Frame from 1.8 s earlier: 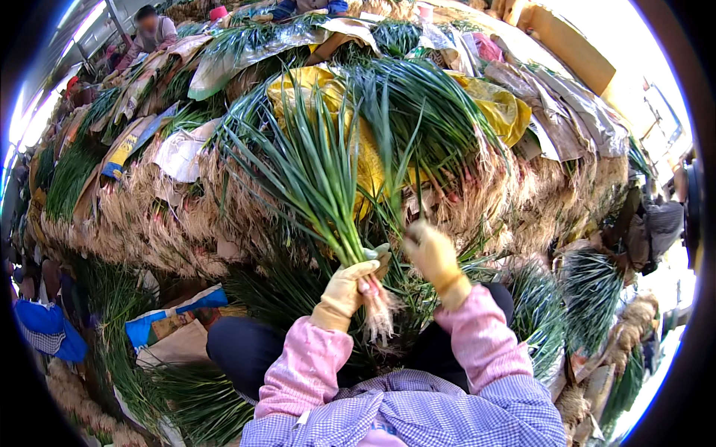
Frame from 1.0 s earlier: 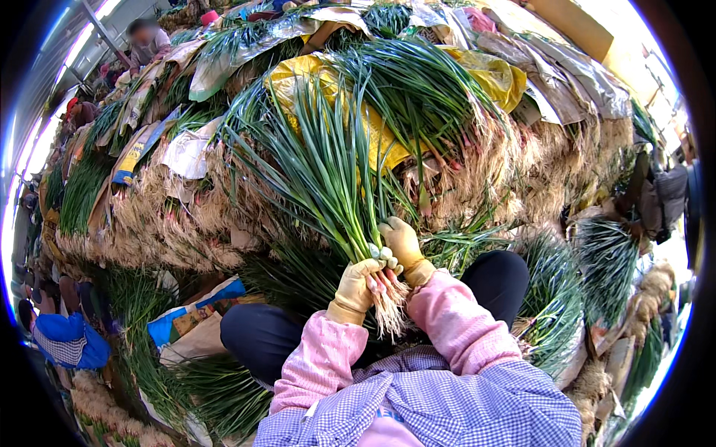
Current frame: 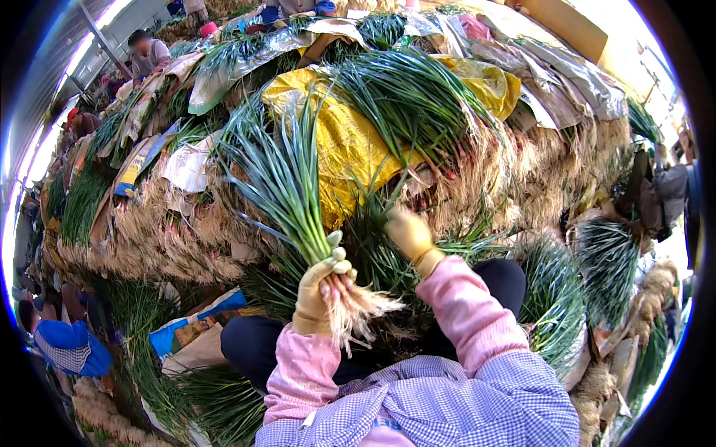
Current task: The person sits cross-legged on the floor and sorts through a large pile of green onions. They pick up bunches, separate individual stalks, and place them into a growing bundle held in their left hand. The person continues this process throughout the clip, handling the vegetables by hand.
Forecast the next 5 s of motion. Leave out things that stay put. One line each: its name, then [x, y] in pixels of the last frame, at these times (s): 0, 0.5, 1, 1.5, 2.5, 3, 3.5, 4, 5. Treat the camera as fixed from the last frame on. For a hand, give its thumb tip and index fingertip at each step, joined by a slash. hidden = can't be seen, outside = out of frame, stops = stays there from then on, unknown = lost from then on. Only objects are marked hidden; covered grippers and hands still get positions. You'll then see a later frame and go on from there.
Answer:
bundle of green onions: [304, 218] [310, 219] [275, 242] [327, 227] [324, 219] [324, 218] [333, 225] [312, 225] [337, 234]
thin green onion: hidden [379, 163] [382, 214] [502, 206] hidden hidden hidden hidden hidden
single green onion: hidden hidden hidden hidden [398, 147] [379, 149] [358, 207] [339, 209] hidden
left hand: [328, 261]/[336, 233] [349, 267]/[349, 240] [313, 287]/[312, 254] [363, 273]/[362, 247] [356, 265]/[360, 251] [358, 255]/[363, 244] [363, 272]/[370, 262] [343, 272]/[348, 245] [363, 278]/[370, 267]
right hand: [389, 228]/[388, 222] [390, 218]/[390, 216] [385, 269]/[391, 265] [502, 213]/[500, 201] [423, 191]/[426, 186] [402, 206]/[407, 202] [379, 252]/[375, 235] [415, 231]/[416, 224] [386, 232]/[370, 237]

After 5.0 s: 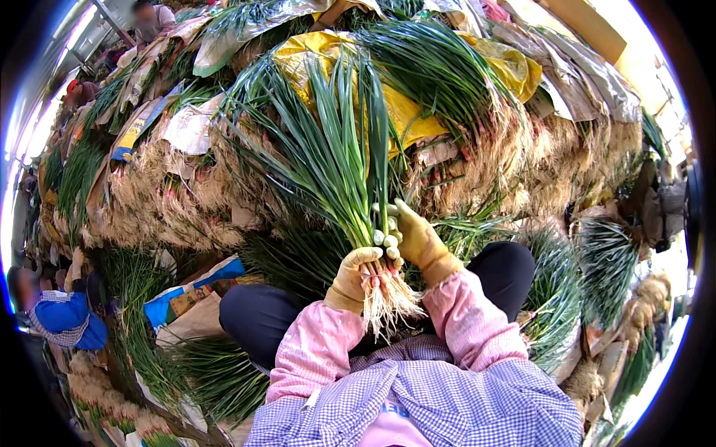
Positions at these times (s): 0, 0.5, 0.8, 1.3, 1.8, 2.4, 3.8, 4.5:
bundle of green onions: [349, 201] [347, 203] [347, 196] [298, 169] [334, 185] [306, 191] [329, 200] [313, 207]
loose bunch of unsorted green onions: [445, 78] [445, 78] [445, 78] [440, 73] [426, 93] stops
thin green onion: hidden hidden hidden hidden hidden [449, 94] [554, 297] hidden
left hand: [375, 249]/[381, 238] [376, 245]/[389, 227] [373, 243]/[389, 227] [334, 227]/[342, 204] [378, 237]/[380, 222] [337, 251]/[344, 232] [356, 246]/[360, 228] [345, 258]/[352, 239]
right hand: [398, 203]/[381, 207] [419, 254]/[421, 236] [437, 201]/[431, 201] [476, 114]/[489, 100] [480, 170]/[487, 140] [456, 118]/[457, 120] [538, 311]/[541, 319] [410, 237]/[412, 233]

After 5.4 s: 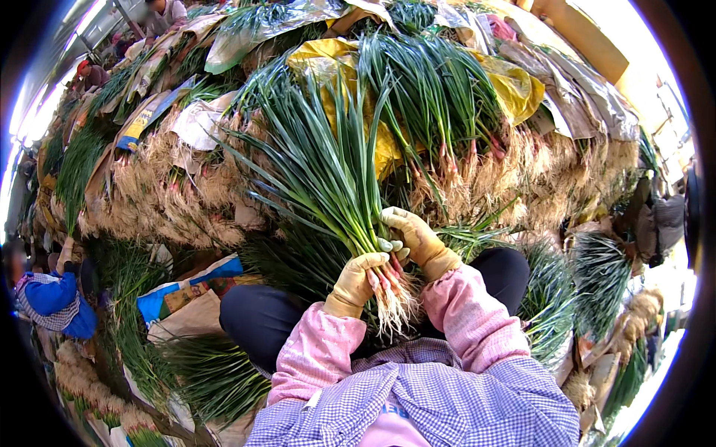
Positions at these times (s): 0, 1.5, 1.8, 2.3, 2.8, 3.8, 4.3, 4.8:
bundle of green onions: [345, 210] [334, 205] [328, 206] [325, 215] [341, 215] [332, 206] [324, 212] [290, 201]
single green onion: hidden [386, 157] [364, 188] [360, 192] [376, 197] hidden hidden hidden
left hand: [381, 258]/[388, 245] [376, 248]/[382, 238] [363, 251]/[374, 239] [357, 266]/[371, 242] [382, 261]/[383, 247] [369, 250]/[379, 242] [355, 266]/[359, 257] [322, 254]/[333, 216]
right hand: [384, 217]/[381, 221] [413, 200]/[416, 198] [379, 219]/[376, 230] [365, 211]/[353, 220] [393, 226]/[401, 229] [416, 233]/[414, 221] [385, 223]/[386, 224] [362, 132]/[362, 118]

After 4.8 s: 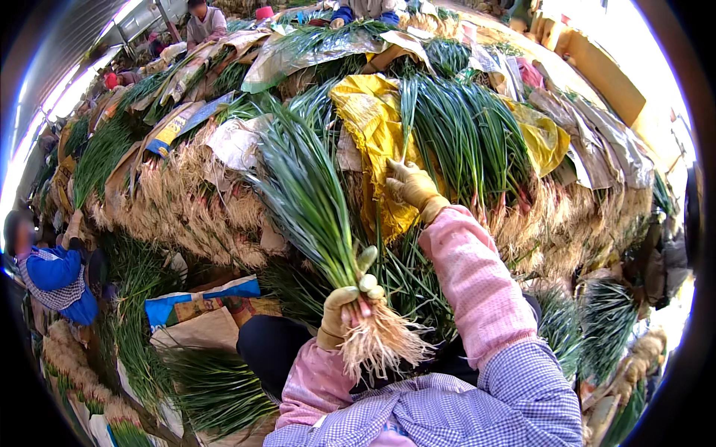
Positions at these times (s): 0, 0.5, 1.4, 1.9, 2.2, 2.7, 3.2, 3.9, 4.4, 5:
bundle of green onions: [327, 240] [369, 246] [378, 244] [385, 250] [376, 247] [389, 249] [384, 245] [386, 249] [378, 249] [379, 245]
single green onion: hidden hidden [432, 209] [414, 233] [397, 228] hidden hidden hidden hidden hidden
thin green onion: hidden hidden hidden hidden [478, 177] [587, 318] hidden hidden hidden hidden
left hand: [354, 294]/[367, 258] [402, 292]/[410, 277] [407, 292]/[420, 284] [401, 301]/[411, 287] [389, 292]/[409, 268] [414, 296]/[418, 276] [399, 290]/[415, 271] [408, 293]/[416, 283] [393, 294]/[411, 269] [402, 287]/[419, 272]
right hand: [395, 176]/[397, 162] [429, 285]/[425, 280] [443, 254]/[447, 244] [417, 264]/[413, 269] [473, 211]/[483, 207] [558, 359]/[561, 358] [509, 252]/[513, 245] [441, 266]/[437, 267] [459, 226]/[469, 218] [446, 289]/[442, 283]

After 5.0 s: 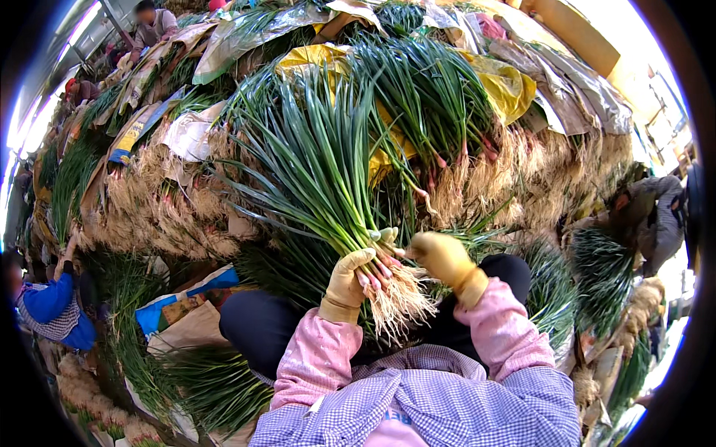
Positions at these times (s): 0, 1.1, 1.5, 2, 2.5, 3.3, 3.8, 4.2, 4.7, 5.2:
thin green onion: [403, 170] [436, 151] [560, 294] hidden hidden hidden hidden hidden hidden hidden
single green onion: hidden hidden hidden [464, 123] [366, 211] hidden hidden hidden hidden hidden
thin green onion: hidden hidden hidden hidden hidden hidden [426, 131] [422, 140] [582, 270] hidden
left hand: [367, 251]/[385, 234] [350, 267]/[367, 244] [346, 260]/[364, 233] [348, 255]/[364, 236] [378, 252]/[396, 242] [364, 260]/[379, 240] [352, 255]/[372, 230] [353, 256]/[372, 233] [358, 260]/[373, 233] [352, 252]/[376, 231]
right hand: [420, 250]/[415, 244] [454, 196]/[454, 191] [537, 332]/[538, 332] [454, 167]/[458, 155] [420, 254]/[418, 253] [417, 242]/[422, 216] [439, 165]/[442, 162] [427, 180]/[431, 180] [548, 310]/[545, 310] [441, 180]/[444, 174]

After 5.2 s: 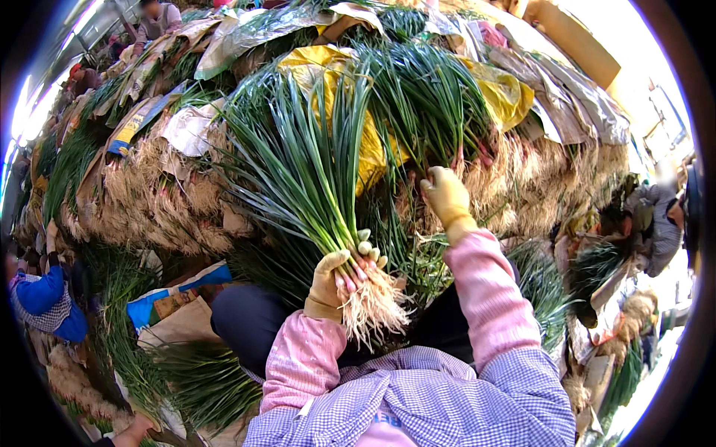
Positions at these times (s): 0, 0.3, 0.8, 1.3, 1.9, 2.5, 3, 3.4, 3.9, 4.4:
bundle of green onions: [324, 212] [329, 215] [331, 223] [330, 222] [316, 220] [304, 233] [321, 216] [316, 218] [338, 211] [330, 208]
single green onion: [408, 145] [376, 195] [372, 203] hidden hidden hidden hidden hidden hidden hidden
single green onion: hidden hidden hidden hidden hidden hidden hidden [454, 120] [384, 214] hidden
left hand: [342, 253]/[366, 233] [358, 253]/[376, 240] [361, 262]/[372, 249] [356, 264]/[372, 253] [342, 266]/[356, 247] [334, 280]/[346, 257] [353, 266]/[365, 245] [346, 264]/[359, 244] [365, 254]/[382, 247] [371, 255]/[388, 245]
right hand: [431, 183]/[434, 178] [396, 242]/[397, 237] [393, 225]/[384, 230] [451, 220]/[443, 220] [527, 262]/[527, 254] [328, 264]/[319, 269] [428, 174]/[432, 163] [457, 150]/[456, 146] [403, 247]/[399, 239] [538, 318]/[548, 305]

